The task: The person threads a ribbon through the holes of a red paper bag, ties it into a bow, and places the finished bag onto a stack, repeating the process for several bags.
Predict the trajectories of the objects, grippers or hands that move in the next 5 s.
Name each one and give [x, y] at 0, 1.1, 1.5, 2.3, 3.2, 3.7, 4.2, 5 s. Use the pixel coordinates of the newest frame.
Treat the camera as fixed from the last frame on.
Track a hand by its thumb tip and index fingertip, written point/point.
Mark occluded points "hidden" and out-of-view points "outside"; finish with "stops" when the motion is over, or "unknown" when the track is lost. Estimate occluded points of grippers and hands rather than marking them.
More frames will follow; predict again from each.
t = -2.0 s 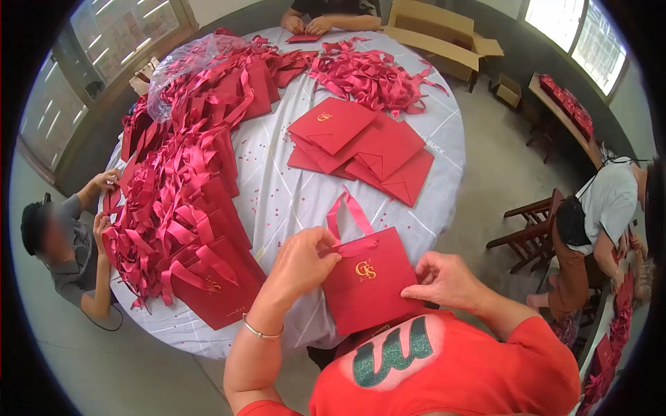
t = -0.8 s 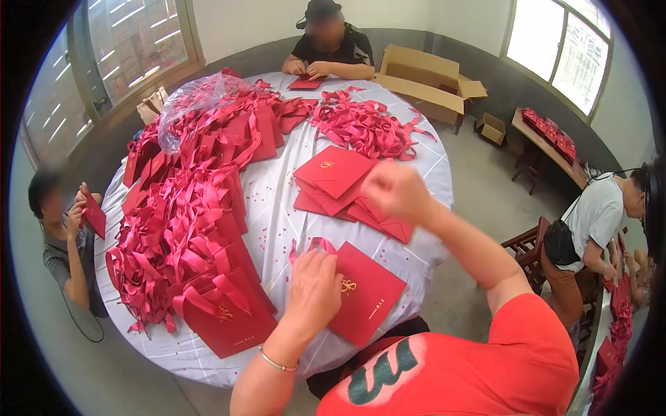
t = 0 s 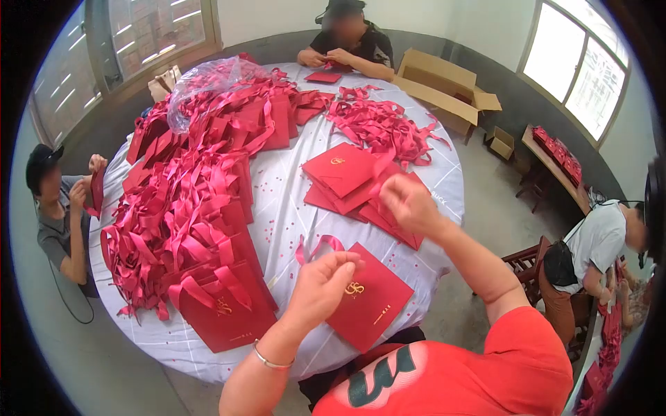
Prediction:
red paper bag with gold logo: [364, 296] [364, 296] [364, 296] [359, 299] [361, 303] [363, 305] [362, 306] [376, 316]
pink satin ribbon: [382, 175] [328, 244] [368, 257] [417, 247] [403, 254] [411, 239] [413, 243] [410, 278]
left hand: [352, 265]/[358, 258] [315, 238]/[327, 240] [333, 252]/[335, 244] [341, 267]/[339, 252] [342, 272]/[340, 272] [342, 271]/[340, 272] [343, 271]/[341, 271] [363, 287]/[357, 282]
right hand: [382, 195]/[383, 195] [378, 239]/[372, 220] [351, 207]/[345, 211] [375, 289]/[371, 280] [371, 262]/[365, 253] [364, 268]/[363, 259] [365, 274]/[365, 268] [358, 275]/[375, 267]

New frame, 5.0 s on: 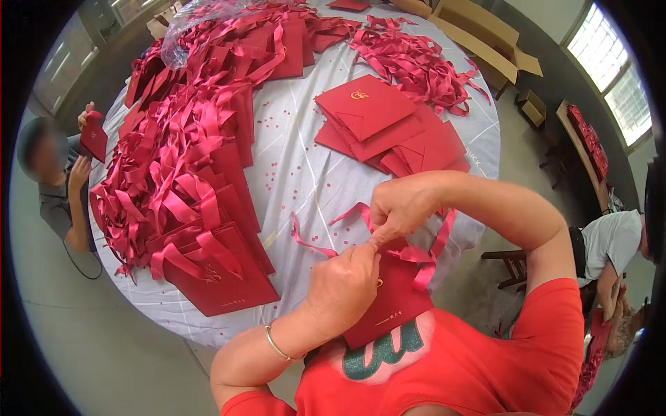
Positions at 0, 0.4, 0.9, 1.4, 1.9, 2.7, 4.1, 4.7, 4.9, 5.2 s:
red paper bag with gold logo: [385, 291] [383, 291] [380, 293] [378, 293] [377, 295] [377, 299] [375, 299] [371, 290] stops
pink satin ribbon: [432, 258] [430, 261] [426, 265] [404, 258] [412, 267] [397, 259] [367, 227] stops
left hand: [376, 260]/[370, 253] [374, 261]/[368, 258] [373, 253]/[368, 250] [375, 251]/[365, 249] [375, 249]/[364, 249] [375, 247]/[363, 249] [361, 248]/[361, 244] [331, 263]/[339, 261] [334, 257]/[345, 257] [335, 255]/[346, 256]
right hand: [371, 244]/[392, 236] [375, 255]/[391, 244] [354, 210]/[363, 209] [342, 181]/[349, 179] [357, 171]/[360, 170] [417, 266]/[425, 258] [375, 265]/[372, 259] [379, 264]/[380, 258] [376, 270]/[376, 262] [373, 264]/[372, 259]

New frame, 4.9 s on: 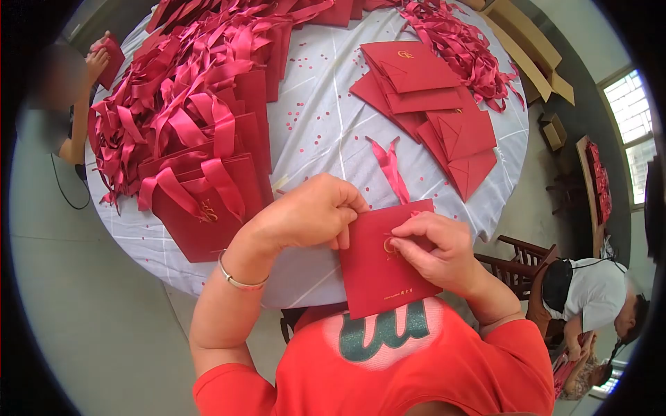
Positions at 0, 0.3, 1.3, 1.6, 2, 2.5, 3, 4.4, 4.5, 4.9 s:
red paper bag with gold logo: [390, 258] [390, 258] [384, 265] [385, 273] [397, 268] [407, 270] [411, 274] [402, 268] [397, 264] [397, 261]
pink satin ribbon: [402, 193] [400, 189] [396, 192] [399, 194] [385, 219] [411, 271] [408, 280] [391, 229] [387, 225] [386, 224]
left hand: [352, 215]/[362, 218] [352, 213]/[364, 217] [356, 217]/[362, 221] [362, 221]/[361, 227] [359, 227]/[364, 233] [364, 239]/[358, 235] [370, 260]/[367, 245] [358, 240]/[364, 227] [353, 234]/[357, 225] [341, 216]/[327, 219]
right hand: [396, 238]/[399, 230] [395, 231]/[398, 225] [385, 237]/[380, 231] [373, 242]/[373, 235] [374, 232]/[376, 222] [377, 219]/[365, 213] [379, 236]/[355, 224] [361, 130]/[361, 110] [393, 151]/[401, 131] [425, 217]/[434, 220]

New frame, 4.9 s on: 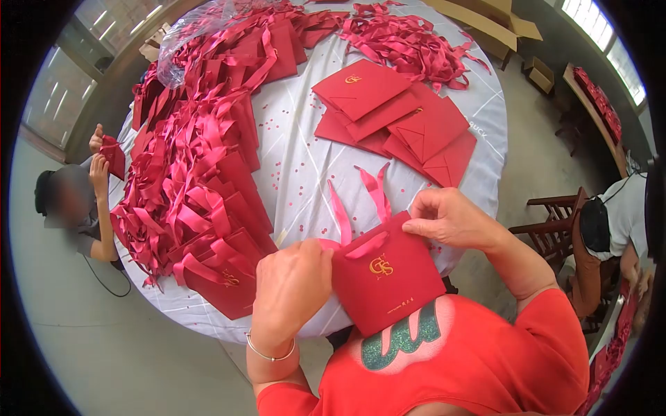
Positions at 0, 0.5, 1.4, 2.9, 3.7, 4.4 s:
red paper bag with gold logo: [387, 275] [414, 263] [405, 289] [278, 92] stops
pink satin ribbon: [367, 246] [396, 226] [383, 261] [265, 66] [270, 71] [270, 71]
red paper bag with gold logo: [361, 88] [361, 88] [361, 88] [361, 88] [360, 89] [375, 85]
left hand: [326, 252]/[317, 257] [343, 224]/[332, 214] [329, 204]/[321, 186] [319, 200]/[315, 181] [336, 210]/[328, 186] [329, 197]/[317, 180]
right hand: [406, 227]/[419, 226] [435, 204]/[443, 204] [420, 235]/[429, 229] [293, 55]/[291, 48] [347, 114]/[350, 91] [352, 134]/[350, 100]

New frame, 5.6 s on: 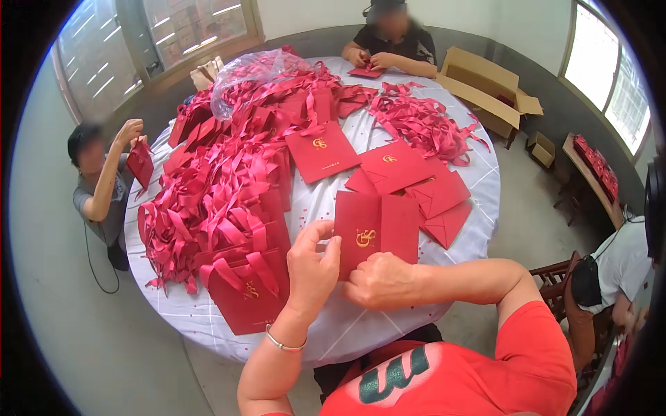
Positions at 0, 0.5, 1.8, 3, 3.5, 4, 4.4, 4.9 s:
red paper bag with gold logo: [376, 235] [388, 256] [362, 280] [367, 287] [372, 285] [375, 284] [372, 284] [369, 287]
pink satin ribbon: hidden hidden [373, 189] [405, 229] stops
left hand: [334, 238]/[332, 226] [345, 251]/[339, 244] [360, 260]/[363, 256] [373, 277]/[388, 272] [373, 278]/[388, 273] [376, 276]/[386, 278] [371, 275]/[380, 278] [369, 277]/[380, 278]
right hand: [359, 292]/[363, 288] [375, 208]/[379, 205] [400, 204]/[385, 197] [411, 262]/[406, 254] [410, 259]/[406, 255] [409, 265]/[405, 259] [402, 272]/[399, 265] [391, 278]/[390, 269]

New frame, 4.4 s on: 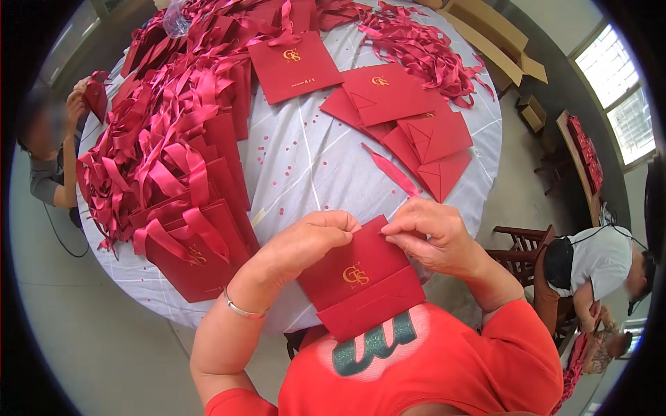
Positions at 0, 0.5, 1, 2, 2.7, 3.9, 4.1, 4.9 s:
red paper bag with gold logo: [360, 279] [358, 280] [360, 280] [365, 290] [374, 290] [369, 287] stops
pink satin ribbon: [400, 179] [399, 181] [405, 184] [394, 243] [402, 242] [405, 197] [415, 203] [398, 213]
left hand: [350, 236]/[362, 241] [347, 238]/[361, 239] [347, 235]/[358, 236] [361, 251]/[357, 244] [370, 252]/[362, 244] [365, 244]/[364, 237] stops
right hand: [391, 237]/[390, 229] [377, 243]/[378, 234] [377, 247]/[374, 240] [369, 221]/[366, 217] [361, 217]/[354, 207] [426, 156]/[422, 149] [447, 155]/[446, 143] [468, 185]/[467, 174]

